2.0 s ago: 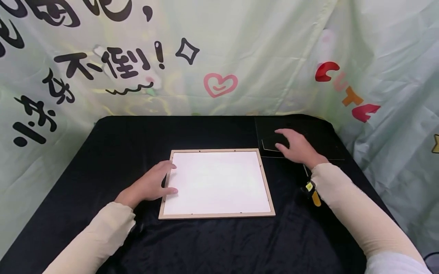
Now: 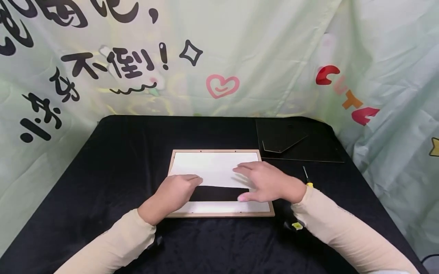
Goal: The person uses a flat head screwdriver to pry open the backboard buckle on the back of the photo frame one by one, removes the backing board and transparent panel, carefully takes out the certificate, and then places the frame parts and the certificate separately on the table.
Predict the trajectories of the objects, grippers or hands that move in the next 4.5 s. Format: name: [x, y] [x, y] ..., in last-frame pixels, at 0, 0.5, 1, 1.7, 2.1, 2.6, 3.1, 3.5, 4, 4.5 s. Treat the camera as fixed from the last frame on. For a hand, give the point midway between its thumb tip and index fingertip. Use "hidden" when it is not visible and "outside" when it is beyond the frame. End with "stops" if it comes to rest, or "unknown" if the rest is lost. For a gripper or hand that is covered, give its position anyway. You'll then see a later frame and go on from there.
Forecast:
pink certificate with white back: [215, 170] [205, 156] [224, 111] [212, 122] [216, 117] [212, 122] [214, 135] stops
left hand: [199, 183] [199, 174] [209, 179] [180, 135] [185, 129] [184, 138] [185, 145] [184, 142] [173, 144] [167, 178]
right hand: [238, 184] [232, 159] [253, 125] [263, 122] [257, 128] [250, 135] [253, 149] [255, 146] [267, 135] [279, 174]

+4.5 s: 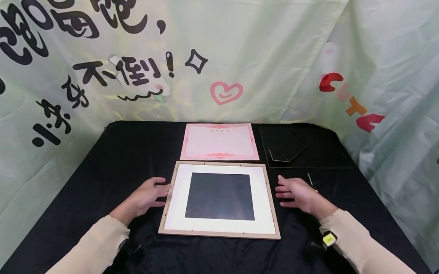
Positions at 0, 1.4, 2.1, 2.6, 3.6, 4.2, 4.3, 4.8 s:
white mat with transparent panel: [220, 196] [217, 183] [221, 184] [213, 179] [210, 161] [219, 134] [226, 128] [223, 123]
wooden photo frame: [220, 198] [220, 188] [226, 188] [227, 190] stops
left hand: [171, 183] [177, 172] [186, 178] [179, 167] [187, 142] [195, 152] [201, 167] [222, 191]
right hand: [283, 179] [268, 174] [271, 170] [281, 166] [233, 174] [248, 138] [251, 133] [246, 132]

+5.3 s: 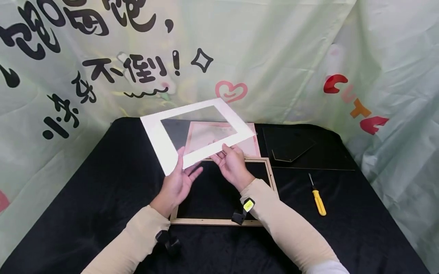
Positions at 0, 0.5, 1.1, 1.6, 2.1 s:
white mat with transparent panel: [197, 131] [177, 133] [152, 135] [143, 133] hidden
left hand: [186, 151] [154, 143] [130, 145] [120, 142] unknown
right hand: [225, 141] [217, 142] [189, 147] [180, 144] unknown

